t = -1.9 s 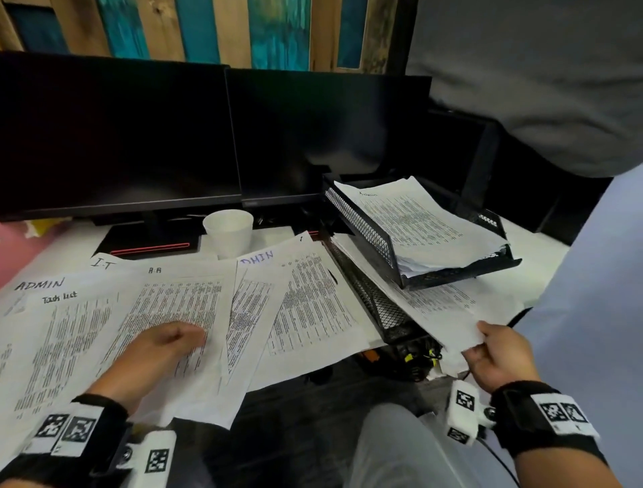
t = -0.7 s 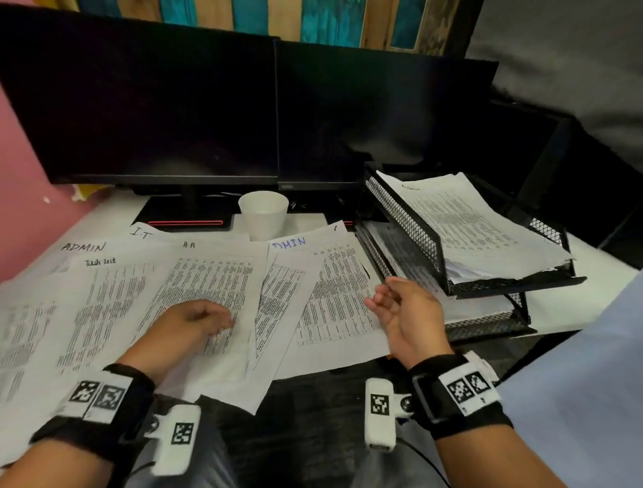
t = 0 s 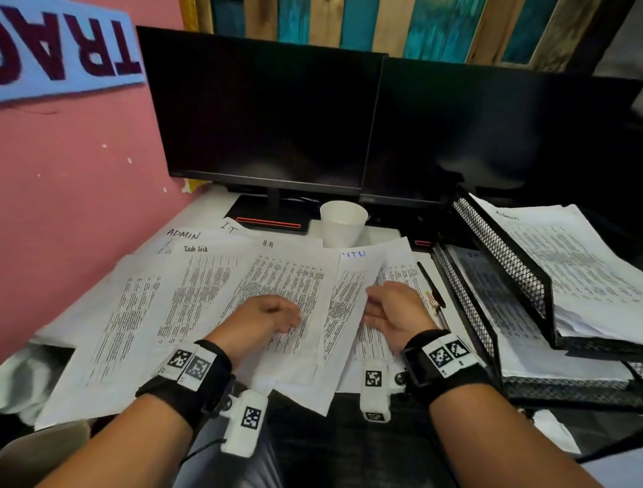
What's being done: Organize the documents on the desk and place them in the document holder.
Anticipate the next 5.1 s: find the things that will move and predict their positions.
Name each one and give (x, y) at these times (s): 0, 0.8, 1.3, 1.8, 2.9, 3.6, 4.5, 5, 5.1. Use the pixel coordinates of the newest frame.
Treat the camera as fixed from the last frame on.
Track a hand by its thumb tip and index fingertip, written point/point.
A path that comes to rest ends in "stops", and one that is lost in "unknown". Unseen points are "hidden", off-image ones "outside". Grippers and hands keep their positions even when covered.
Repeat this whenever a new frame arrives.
printed sheet labeled IT: (387, 312) (395, 224) (314, 275) (307, 284) hidden hidden hidden hidden hidden
sheet labeled ADMIN in blue: (374, 253) (374, 253) (374, 253) (391, 306) (359, 302) (370, 313) (376, 293) hidden hidden
sheet labeled HR: (276, 302) (276, 302) (276, 302) (276, 302) (276, 302) (276, 302) (293, 253) (349, 302) (352, 300)
left hand: (297, 315)/(302, 315) (304, 266)/(314, 270) (275, 283)/(284, 276) (271, 296)/(276, 293) (278, 267)/(299, 291) (245, 300)/(236, 274) (251, 260)/(248, 265) (302, 284)/(287, 295) (300, 279)/(281, 304)
right hand: (367, 295)/(373, 289) (456, 218)/(452, 213) (413, 284)/(413, 281) (410, 292)/(412, 286) (410, 298)/(398, 281) (419, 311)/(405, 295) (408, 298)/(397, 278) (391, 292)/(384, 279) (387, 302)/(382, 282)

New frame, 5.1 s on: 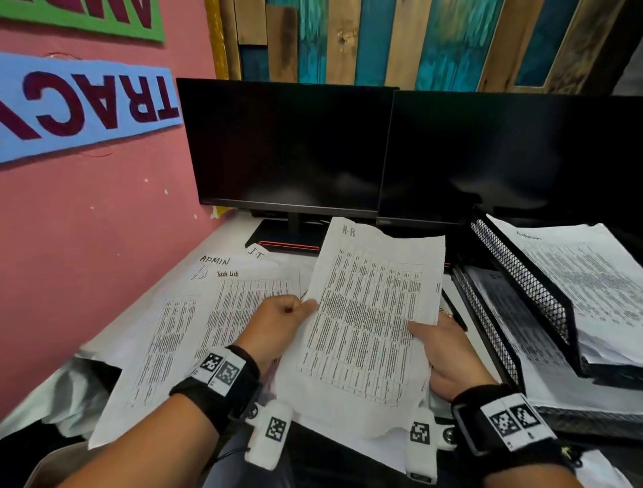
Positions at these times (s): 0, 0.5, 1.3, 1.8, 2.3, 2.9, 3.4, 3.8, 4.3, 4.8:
sheet labeled HR: (367, 322) (360, 326) (361, 328) (363, 326) (375, 321) (414, 273) hidden hidden hidden hidden
sheet labeled Task list: (236, 320) (236, 320) (268, 332) (265, 329) (284, 274) (339, 306) (356, 324) (349, 326) (351, 326) (365, 315)
unlabeled printed sheet: (161, 352) (161, 352) (161, 352) (161, 352) (161, 352) (161, 352) (161, 352) (211, 352) (217, 351) (235, 253)
left hand: (316, 300)/(298, 325) (222, 328)/(203, 303) (238, 330)/(211, 295) (244, 326)/(215, 288) (230, 251)/(227, 238) (289, 274)/(294, 268) (243, 303)/(241, 290) (209, 323)/(175, 296) (185, 309)/(167, 268) (181, 180)/(189, 171)
right hand: (404, 325)/(398, 304) (402, 328)/(396, 308) (397, 327)/(390, 308) (395, 327)/(389, 307) (406, 324)/(399, 306) (404, 293)/(386, 290) (393, 320)/(384, 301) (382, 318)/(374, 300) (386, 318)/(376, 300) (394, 312)/(387, 293)

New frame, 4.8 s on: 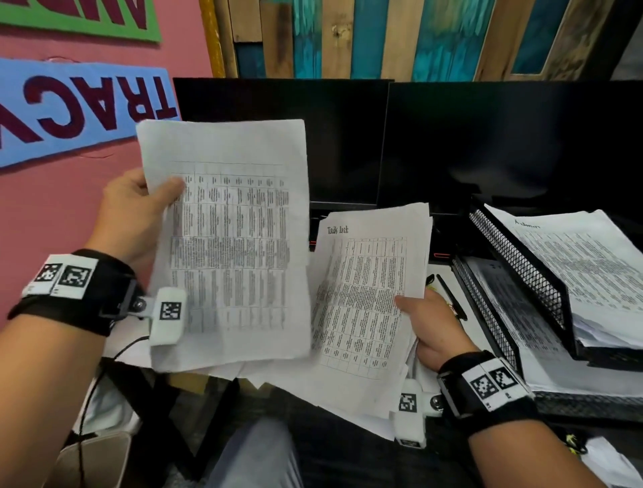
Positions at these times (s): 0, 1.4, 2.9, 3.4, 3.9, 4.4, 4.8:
unlabeled printed sheet: (233, 247) (337, 263) (619, 376) (528, 334) (528, 326) stops
left hand: (179, 177)/(187, 168) (309, 266)/(307, 248) (313, 332)/(320, 334) (311, 330)/(316, 331) (311, 327)/(318, 329) (271, 323)/(266, 301) (255, 335)/(251, 321)
right hand: (394, 302)/(386, 284) (387, 287)/(387, 268) outside (598, 368)/(599, 355) (506, 344)/(508, 343) (345, 305)/(345, 301) (312, 305)/(316, 300)

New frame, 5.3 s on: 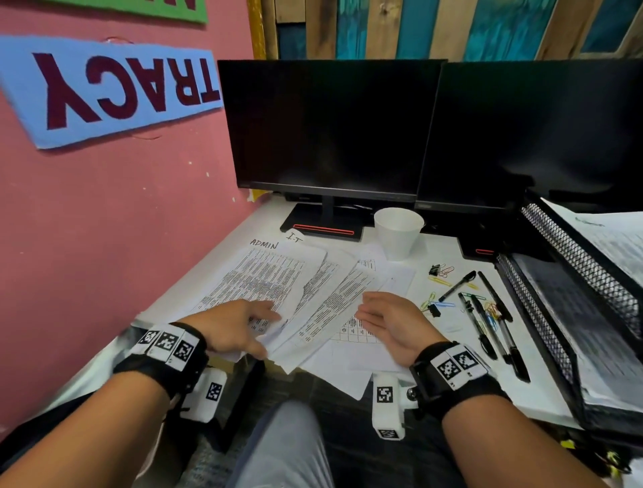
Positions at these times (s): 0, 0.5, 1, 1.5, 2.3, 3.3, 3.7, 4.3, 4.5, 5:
sheet labeled ADMIN in black: (256, 290) (334, 265) (402, 283) (403, 304) hidden hidden hidden hidden hidden hidden
printed sheet labeled IT: (323, 282) (323, 282) (323, 282) (298, 267) (396, 281) (411, 285) (407, 284) (405, 288) (408, 272) (424, 284)
unlabeled printed sheet: (330, 312) (330, 312) (330, 312) (330, 312) (330, 312) (330, 312) (304, 288) (290, 275) (351, 240) (366, 218)
left hand: (266, 366)/(283, 325) (348, 313)/(357, 308) (309, 332)/(302, 291) (275, 294)/(275, 305) (419, 325)/(428, 315) (285, 330)/(286, 330) (293, 294)/(284, 295) (267, 272)/(261, 282) (314, 249)/(309, 261) (369, 246)/(366, 255)
right hand: (363, 306)/(360, 300) (355, 271)/(345, 278) (436, 301)/(429, 285) (457, 315)/(444, 301) (426, 297)/(414, 280) (456, 300)/(445, 286) (448, 301)/(438, 287) (443, 302)/(433, 286) (438, 296)/(427, 284) (456, 306)/(446, 284)

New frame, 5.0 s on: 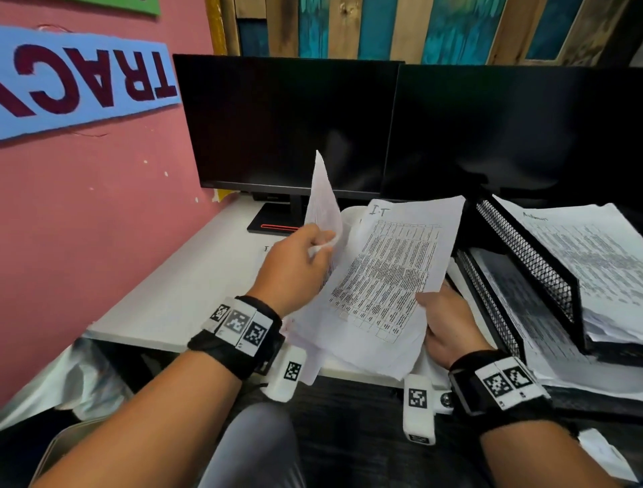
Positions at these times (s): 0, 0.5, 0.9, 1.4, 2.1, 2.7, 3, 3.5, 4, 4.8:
unlabeled printed sheet: (321, 216) (367, 280) (364, 284) (372, 285) (388, 273) hidden hidden hidden hidden hidden
printed sheet labeled IT: (269, 326) (269, 326) (269, 326) (305, 290) (355, 239) (397, 277) (394, 284) (397, 285) (404, 282) hidden
printed sheet labeled I.T: hidden hidden hidden hidden hidden hidden (290, 295) (290, 295) (268, 196) (352, 179)
left hand: (329, 245)/(326, 254) (361, 291)/(366, 294) (281, 303)/(248, 274) (270, 292)/(257, 290) (277, 239)/(285, 239) (320, 247)/(324, 244) (306, 245)/(295, 238) (280, 306)/(265, 279) (230, 196)/(234, 201) (297, 203)/(277, 160)
right hand: (415, 300)/(405, 279) (396, 294)/(389, 278) (400, 298)/(391, 284) (406, 298)/(396, 286) (403, 287)/(392, 279) (416, 264)/(398, 267) (421, 303)/(408, 278) (424, 304)/(410, 280) (434, 300)/(422, 273) (413, 235)/(407, 198)

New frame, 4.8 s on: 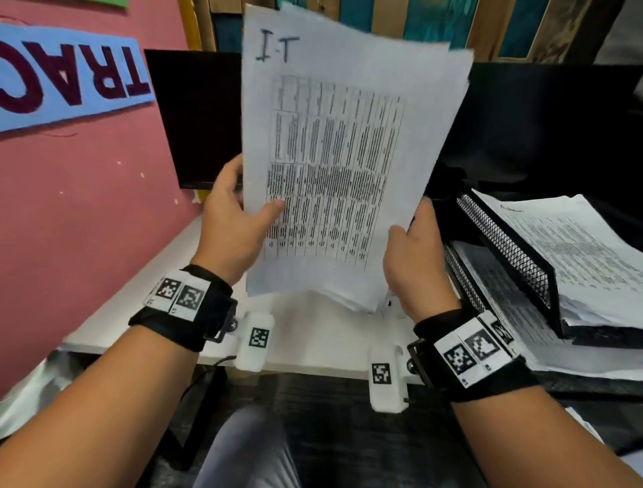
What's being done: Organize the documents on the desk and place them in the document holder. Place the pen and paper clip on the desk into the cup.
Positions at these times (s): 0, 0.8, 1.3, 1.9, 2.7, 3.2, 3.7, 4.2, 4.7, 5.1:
printed sheet labeled I.T: (337, 176) (323, 242) (337, 233) (516, 328) (529, 322) (495, 293) stops
white cup: (346, 220) (346, 220) (346, 220) (346, 220) (346, 220) (346, 220) (343, 228) (329, 275) (328, 301) (323, 300)
left hand: (282, 202)/(260, 159) (291, 273)/(287, 260) (327, 275)/(333, 277) (312, 318)/(315, 313) (315, 317)/(315, 305) (316, 318)/(317, 307) (305, 304)/(308, 302) (317, 296)/(317, 256) (337, 319)/(326, 301) (332, 323)/(321, 320)
right hand: (398, 230)/(391, 194) (373, 276)/(382, 256) (388, 295)/(382, 288) (589, 396)/(570, 388) (605, 348)/(612, 339) (402, 301)/(398, 303) (348, 243)/(354, 225) (338, 266)/(346, 271) (393, 278)/(379, 267) (386, 298)/(382, 298)

